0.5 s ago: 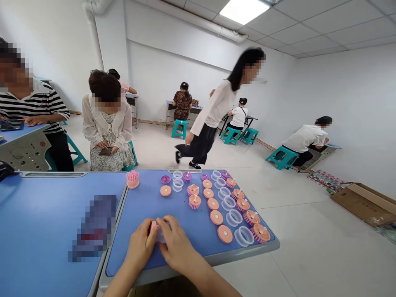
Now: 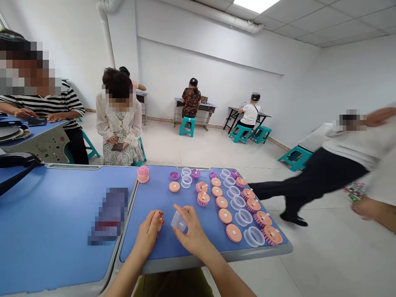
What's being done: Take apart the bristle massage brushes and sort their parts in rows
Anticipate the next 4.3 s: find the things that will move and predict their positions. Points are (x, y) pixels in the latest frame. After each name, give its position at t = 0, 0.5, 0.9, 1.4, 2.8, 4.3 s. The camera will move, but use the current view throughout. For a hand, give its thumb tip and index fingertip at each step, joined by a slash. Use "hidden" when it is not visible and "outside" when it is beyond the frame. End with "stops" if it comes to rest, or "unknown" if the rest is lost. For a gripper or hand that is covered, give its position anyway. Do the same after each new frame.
clear plastic brush cup: (179, 221) (188, 197) stops
peach round brush cap: (159, 220) (161, 219) (163, 219) (166, 216) (175, 197) (175, 199)
left hand: (157, 211)/(164, 217) (162, 211)/(165, 214) (166, 215)/(167, 212) (170, 225)/(165, 207) (177, 201)/(173, 189) (148, 176)/(143, 170)
right hand: (177, 229)/(172, 208) (188, 202)/(185, 199) (189, 199)/(186, 191) (175, 215)/(171, 224) (182, 219)/(180, 219) (183, 221)/(179, 221)

